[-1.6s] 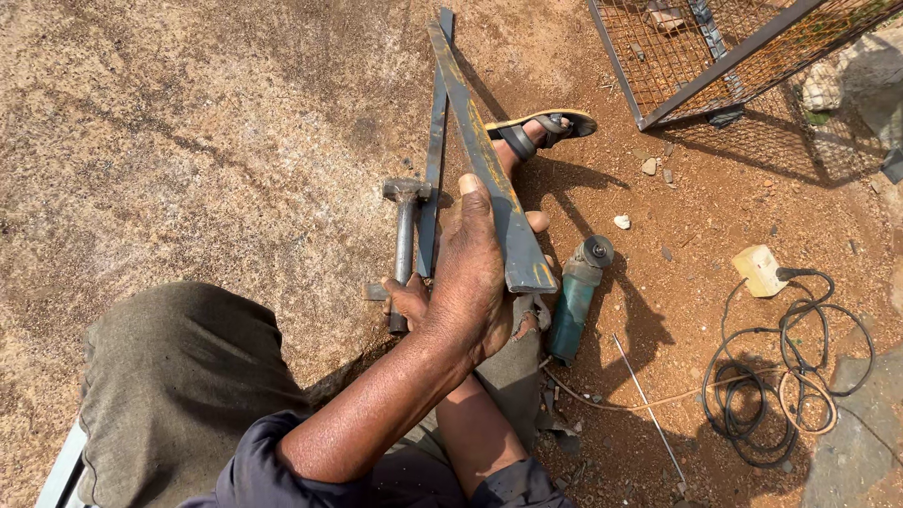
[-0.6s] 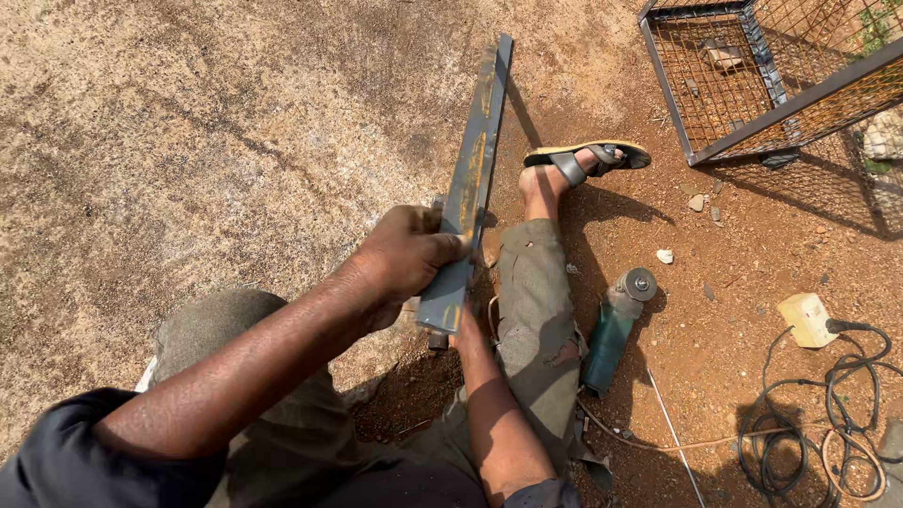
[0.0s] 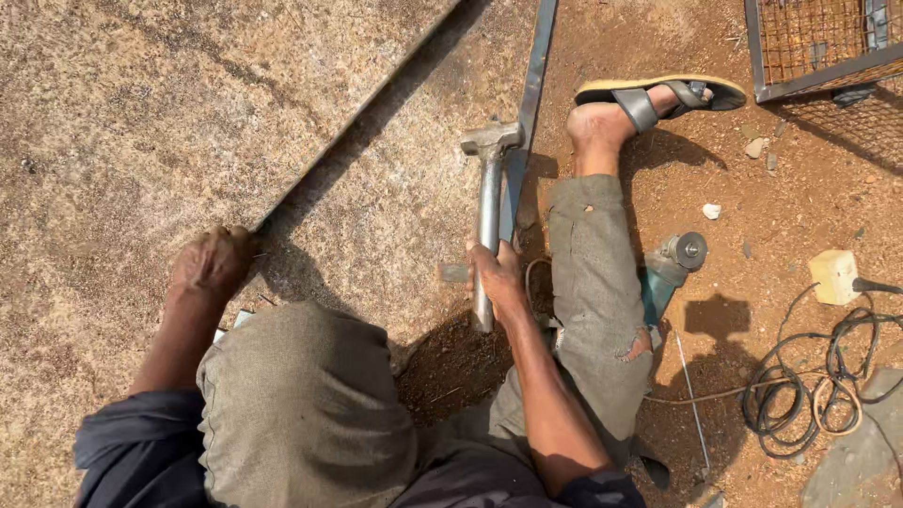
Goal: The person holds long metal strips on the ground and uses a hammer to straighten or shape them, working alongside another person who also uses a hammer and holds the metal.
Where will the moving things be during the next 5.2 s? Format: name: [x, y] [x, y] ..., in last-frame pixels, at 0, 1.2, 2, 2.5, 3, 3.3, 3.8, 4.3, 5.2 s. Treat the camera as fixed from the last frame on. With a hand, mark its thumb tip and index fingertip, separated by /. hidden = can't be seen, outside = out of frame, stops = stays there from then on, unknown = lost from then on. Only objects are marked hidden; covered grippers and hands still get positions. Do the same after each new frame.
long flat steel strip with rust patches: [353, 119] [321, 148] [329, 152] [358, 124] [490, 102] [582, 111] [601, 119] [616, 127] [592, 115]
steel hammer with metal handle: [490, 205] [569, 8] [438, 119] [476, 215] [458, 209] stops
left hand: [231, 250]/[229, 261] [255, 213]/[258, 206] [262, 222]/[265, 211] [250, 245]/[243, 242] [477, 192]/[455, 194] [604, 288]/[594, 282] [630, 282]/[645, 288] [606, 258]/[644, 237] [644, 235]/[622, 204]
right hand: [467, 247]/[473, 249] [468, 78]/[497, 65] [432, 179]/[452, 169] [457, 261]/[489, 235] [491, 129]/[451, 130] [564, 110]/[528, 111] [582, 106]/[545, 119] [607, 113]/[551, 104] [572, 132]/[537, 124]

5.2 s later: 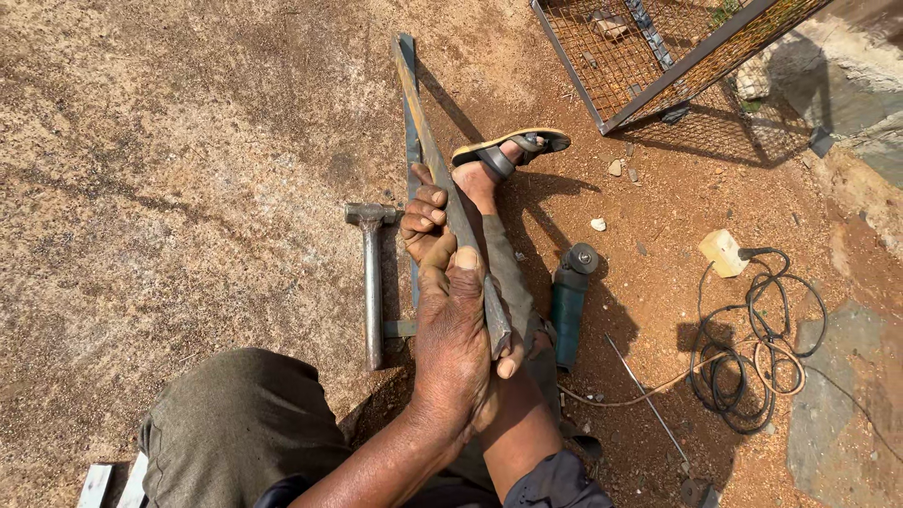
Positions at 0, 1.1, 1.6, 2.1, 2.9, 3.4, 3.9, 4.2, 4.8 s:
long flat steel strip with rust patches: [439, 176] [366, 182] [329, 203] [326, 199] [328, 186] [403, 144] [405, 138] [337, 203] [311, 198]
steel hammer with metal handle: [372, 274] [390, 241] [385, 256] [400, 177] [412, 267] [413, 281] [414, 376] [396, 277] [390, 174]
left hand: [455, 252]/[465, 236] [400, 309]/[384, 284] [338, 341]/[324, 326] [334, 326]/[317, 331] [344, 330]/[329, 333] [416, 229]/[442, 236] [414, 192]/[443, 212] [369, 311]/[346, 317] [321, 321]/[310, 322]
right hand: [449, 191]/[419, 192] [378, 250]/[376, 250] [376, 283]/[379, 285] [378, 226]/[404, 207] [395, 298]/[412, 288] [386, 295]/[394, 280] [383, 297]/[389, 280] [386, 281]/[381, 293] [379, 238]/[403, 216]

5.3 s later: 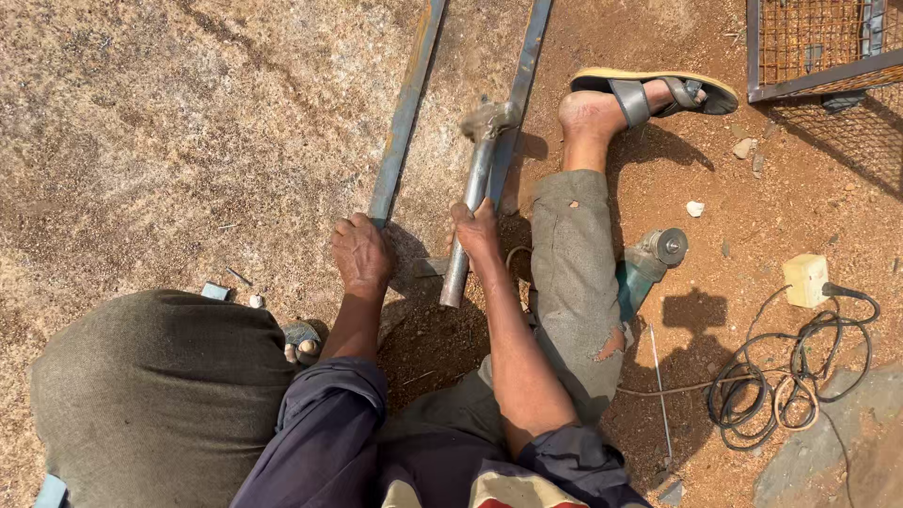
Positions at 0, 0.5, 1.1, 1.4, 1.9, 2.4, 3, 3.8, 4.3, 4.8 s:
long flat steel strip with rust patches: [411, 93] [475, 54] [641, 74] [642, 67] [699, 75] [707, 58] [699, 70] [653, 66] [641, 48] [673, 35]
steel hammer with metal handle: [477, 181] [499, 211] [484, 253] [477, 274] [463, 313] [463, 189] [463, 209] [460, 231] [463, 208] [458, 184]
left hand: [389, 232]/[366, 232] [460, 202]/[452, 213] [610, 151]/[628, 181] [602, 144]/[629, 175] [663, 151]/[671, 163] [654, 140]/[683, 144] [672, 129]/[657, 183] [632, 144]/[645, 179] [606, 139]/[632, 162] [631, 119]/[646, 142]
right hand: [458, 212]/[476, 200] [462, 210]/[460, 211] [487, 193]/[477, 172] [495, 193]/[479, 167] [483, 195]/[481, 172] [476, 194]/[474, 176] [474, 194]/[470, 181] [476, 191]/[472, 185] [477, 189]/[472, 188] [478, 192]/[472, 194]

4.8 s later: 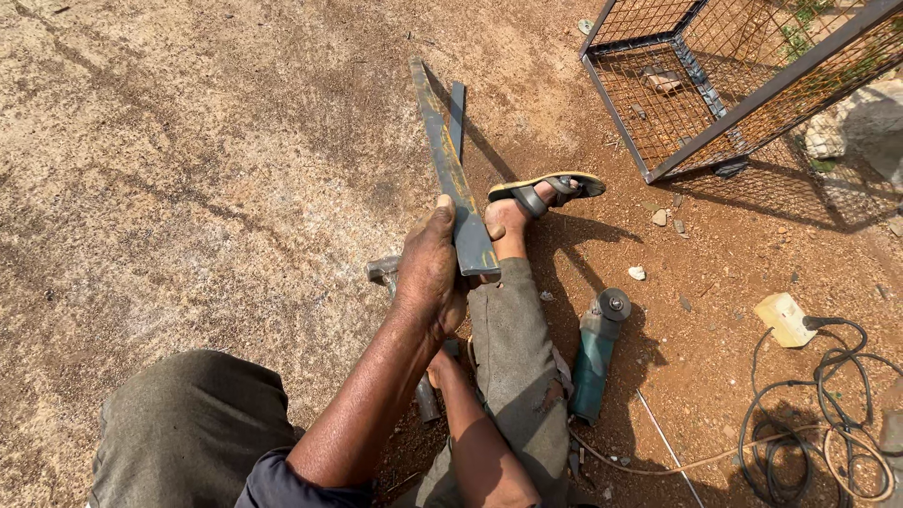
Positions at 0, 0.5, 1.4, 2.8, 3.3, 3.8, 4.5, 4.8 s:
long flat steel strip with rust patches: [446, 158] [438, 181] [452, 161] [660, 384] [518, 182] [426, 260] stops
steel hammer with metal handle: [391, 286] [400, 322] [397, 296] [367, 371] stops
left hand: [442, 201]/[468, 214] [498, 274]/[464, 251] [494, 256]/[467, 244] [440, 381]/[410, 301] [442, 342]/[450, 346] [416, 329]/[436, 346] [414, 334]/[447, 329] [413, 338]/[454, 323]
right hand: [425, 301]/[425, 307] [427, 304]/[427, 312] [425, 305]/[425, 320] outside/[877, 420] [529, 225]/[491, 202] [434, 231]/[419, 257] [457, 280]/[415, 270] [467, 291]/[417, 282]

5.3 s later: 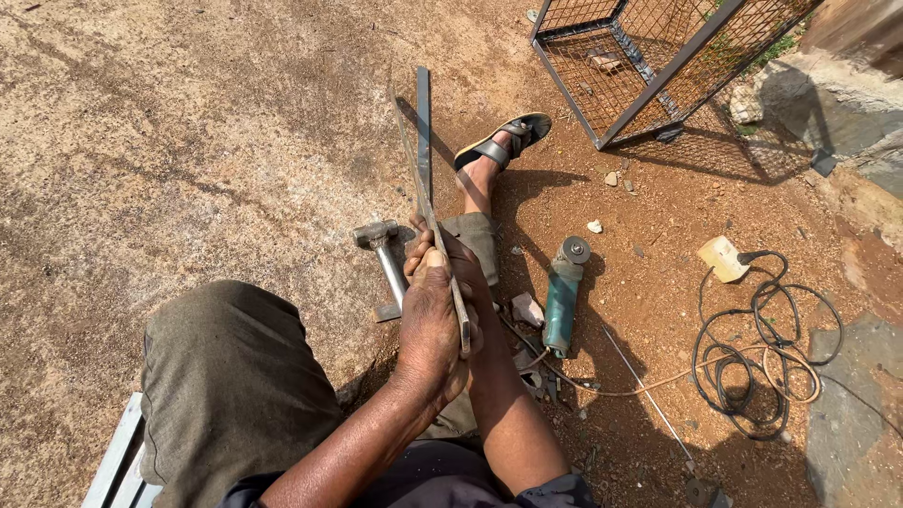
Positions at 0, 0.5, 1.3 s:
left hand: [433, 253]/[464, 268] [442, 255]/[455, 240] [447, 261]/[460, 278]

